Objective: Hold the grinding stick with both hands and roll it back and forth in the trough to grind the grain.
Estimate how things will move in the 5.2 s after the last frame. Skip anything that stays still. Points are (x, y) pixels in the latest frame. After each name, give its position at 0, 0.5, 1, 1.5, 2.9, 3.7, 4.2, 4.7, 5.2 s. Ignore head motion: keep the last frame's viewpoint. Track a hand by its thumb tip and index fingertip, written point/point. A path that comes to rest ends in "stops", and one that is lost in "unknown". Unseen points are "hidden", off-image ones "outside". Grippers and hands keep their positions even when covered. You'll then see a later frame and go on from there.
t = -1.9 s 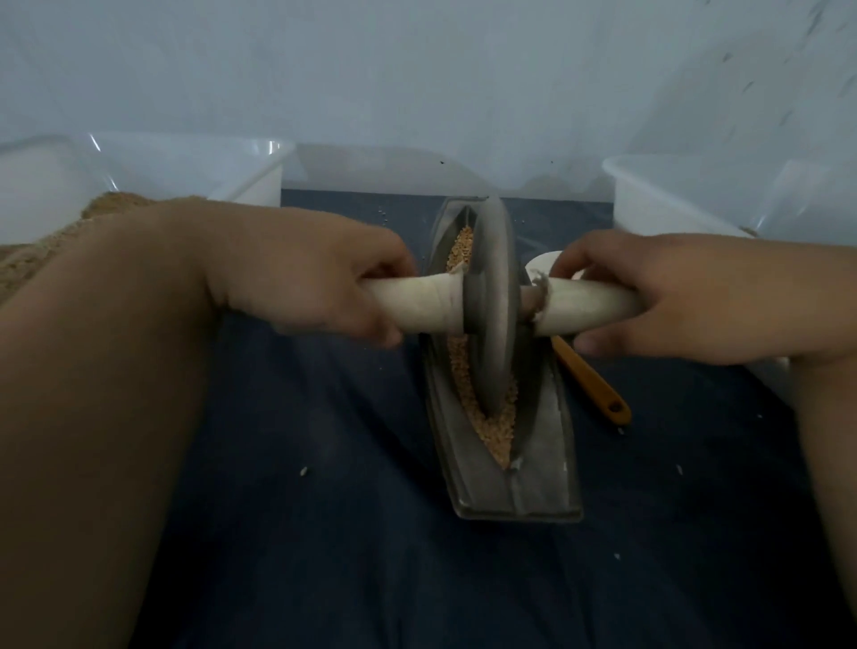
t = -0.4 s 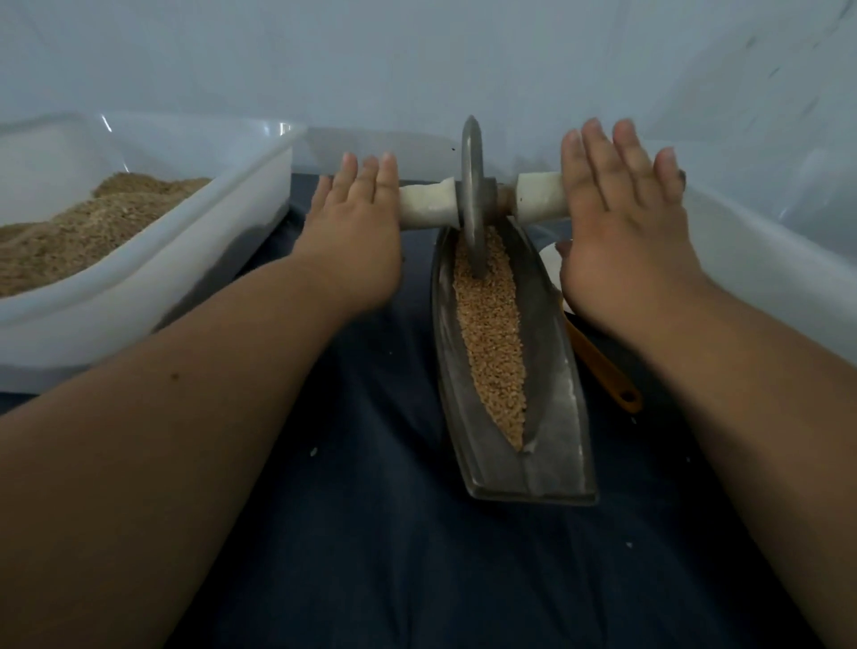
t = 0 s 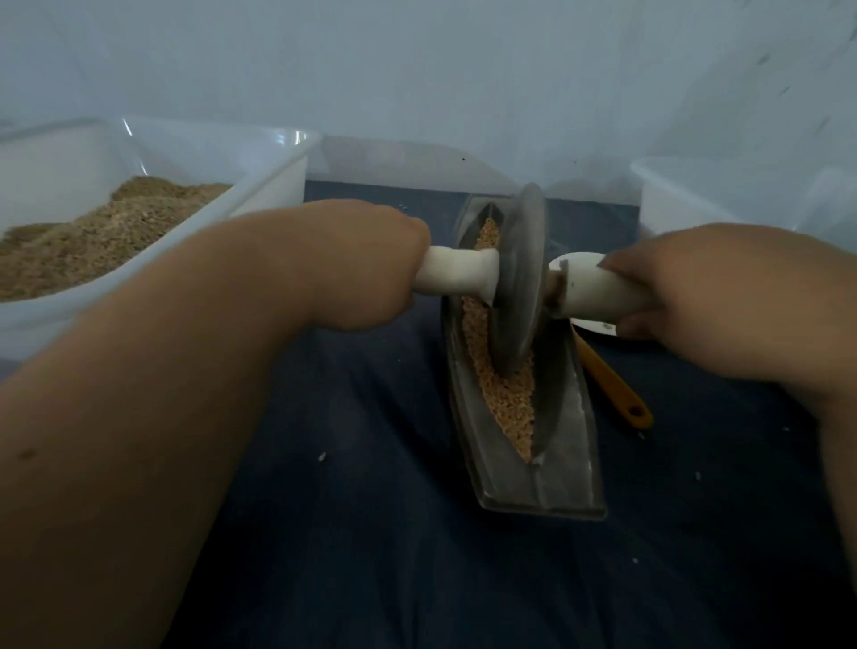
metal grinding wheel with white wrapped handles: (522, 278) (514, 225) (522, 290) (513, 242) (529, 298) (536, 312) (504, 243) (518, 304) (504, 244)
left hand: (410, 284)/(396, 258) (417, 234)/(427, 190) (414, 313)/(398, 289) (420, 240)/(421, 223) (408, 332)/(400, 314) (400, 346)/(382, 333) (427, 245)/(420, 227) (404, 348)/(385, 340) (426, 245)/(412, 232)
right hand: (611, 319)/(598, 290) (578, 277)/(592, 180) (599, 329)/(606, 310) (594, 269)/(593, 252) (586, 338)/(598, 324) (618, 364)/(576, 327) (588, 262)/(587, 245) (573, 332)/(594, 320) (585, 263)/(589, 249)

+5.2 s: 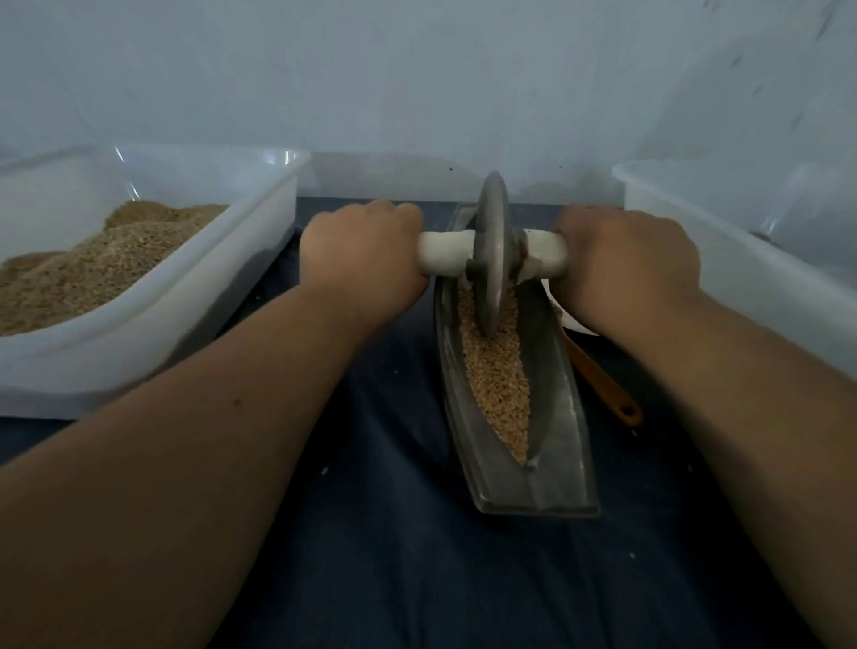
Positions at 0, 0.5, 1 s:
metal grinding wheel with white wrapped handles: (493, 253) (517, 318) (503, 256)
left hand: (417, 258)/(402, 246) (402, 356)/(391, 335) (426, 261)/(422, 236)
right hand: (572, 268)/(574, 254) (585, 358)/(596, 338) (571, 275)/(568, 263)

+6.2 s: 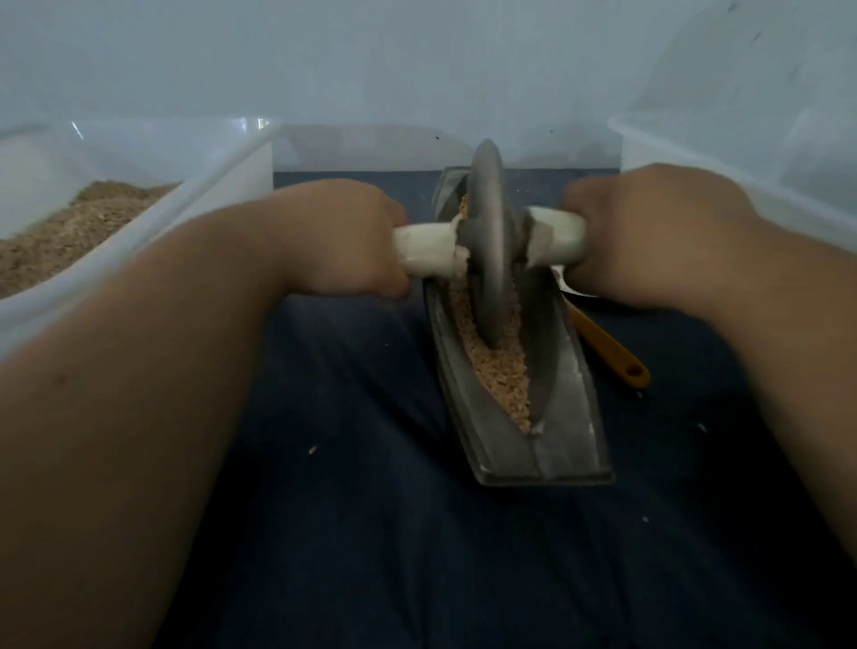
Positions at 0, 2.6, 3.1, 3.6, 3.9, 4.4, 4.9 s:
metal grinding wheel with white wrapped handles: (489, 242) (525, 286) (496, 235) (500, 278) (495, 216) (502, 255) (484, 206)
left hand: (401, 290)/(392, 272) (405, 316)/(398, 287) (431, 286)/(428, 216) (404, 311)/(417, 279) (410, 208)/(443, 158) (436, 262)/(409, 265) (434, 205)/(420, 187)

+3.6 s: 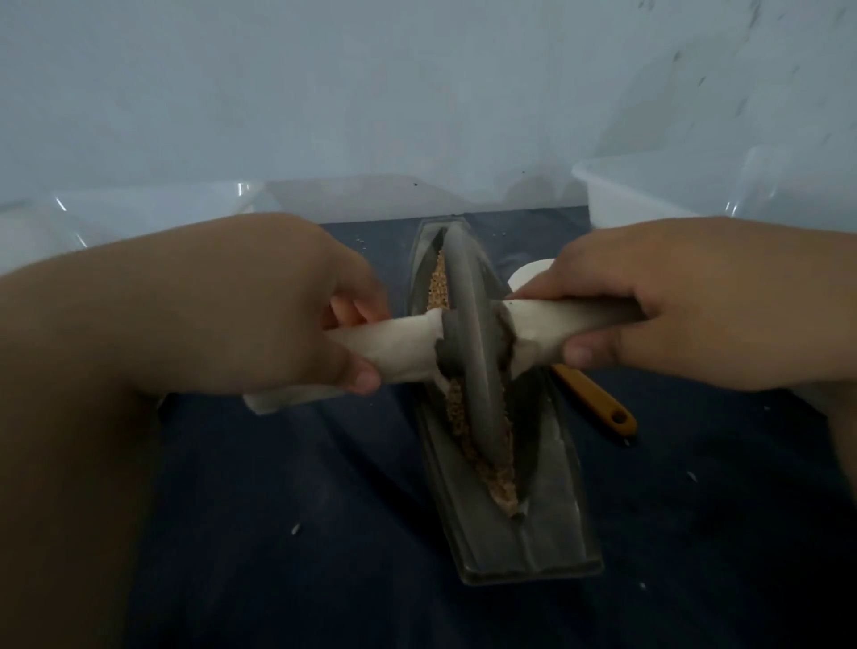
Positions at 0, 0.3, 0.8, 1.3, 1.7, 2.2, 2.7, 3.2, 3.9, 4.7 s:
metal grinding wheel with white wrapped handles: (475, 341) (471, 269) (478, 312) (459, 260) (463, 269) (467, 282) (477, 290) (465, 258) (476, 306) (485, 322)
left hand: (382, 382)/(395, 344) (387, 268)/(416, 218) (413, 324)/(388, 325) (410, 264)/(396, 245) (414, 267)/(386, 277) (414, 252)/(378, 290) (429, 267)/(376, 300) (410, 256)/(376, 245) (421, 293)/(377, 330) (425, 277)/(370, 341)
right hand: (566, 354)/(493, 313) (535, 285)/(499, 222) (511, 325)/(528, 309) (502, 266)/(495, 240) (500, 274)/(483, 239) (512, 289)/(484, 266) (520, 306)/(492, 269) (509, 273)/(488, 237) (527, 320)/(489, 298) (550, 336)/(490, 298)

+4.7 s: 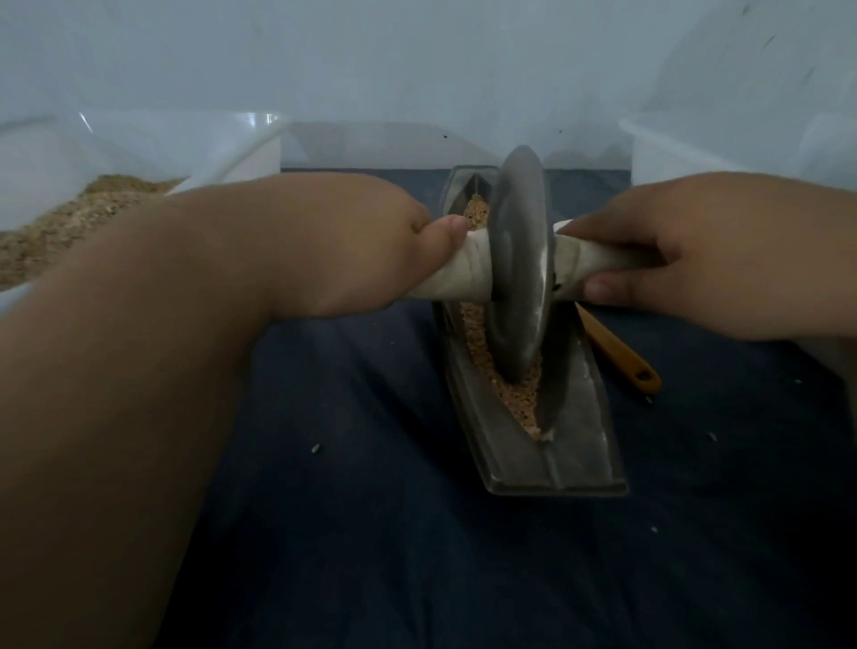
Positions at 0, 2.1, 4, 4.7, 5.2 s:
metal grinding wheel with white wrapped handles: (518, 264) (510, 247) (506, 240) (511, 269) (502, 213)
left hand: (463, 209)/(397, 276) (420, 180)/(385, 218) (427, 203)/(402, 206) (440, 210)/(390, 298) (442, 160)/(406, 215)
right hand: (586, 281)/(524, 242) (552, 171)/(589, 240) (560, 163)/(591, 238) (554, 184)/(605, 239) (549, 151)/(572, 189)

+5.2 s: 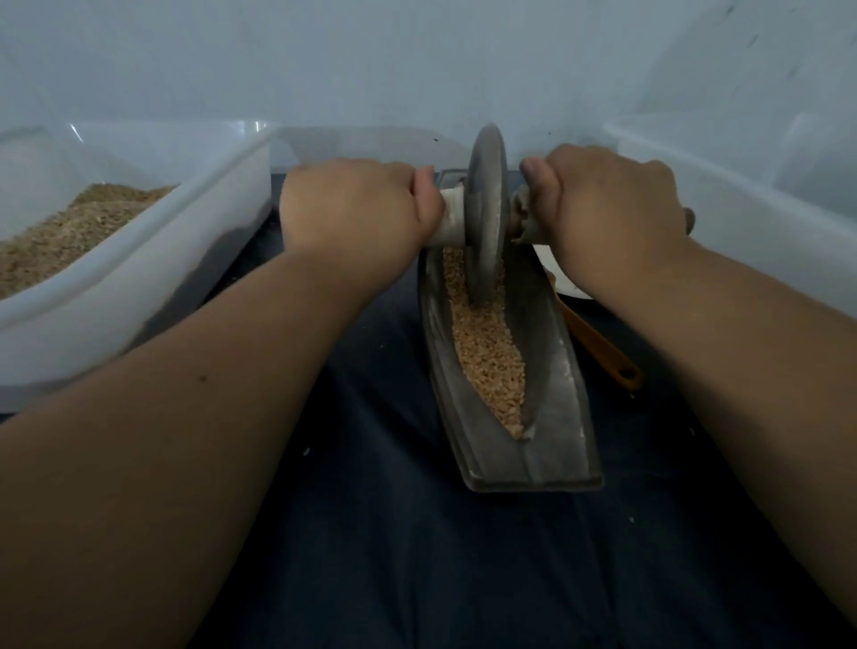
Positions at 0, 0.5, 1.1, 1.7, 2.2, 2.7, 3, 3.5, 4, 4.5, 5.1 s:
metal grinding wheel with white wrapped handles: (487, 215) (499, 270) (488, 215) (493, 252) (489, 239) (490, 246) (484, 215) (497, 268) (488, 213) (490, 265) (496, 202)
left hand: (427, 165)/(393, 220) (430, 212)/(377, 303) (428, 173)/(387, 219) (424, 197)/(370, 251) (428, 185)/(385, 246) (424, 197)/(374, 236) (424, 172)/(386, 221) (432, 214)/(380, 308) (431, 171)/(398, 209) (451, 249)/(403, 298) (427, 206)/(401, 169)
right hand: (532, 155)/(556, 192) (537, 201)/(581, 259) (531, 163)/(557, 207) (539, 178)/(558, 233) (526, 175)/(564, 239) (536, 167)/(575, 235) (531, 162)/(558, 205) (536, 195)/(597, 257) (534, 174)/(549, 192) (552, 289)/(540, 259) (551, 241)/(540, 185)

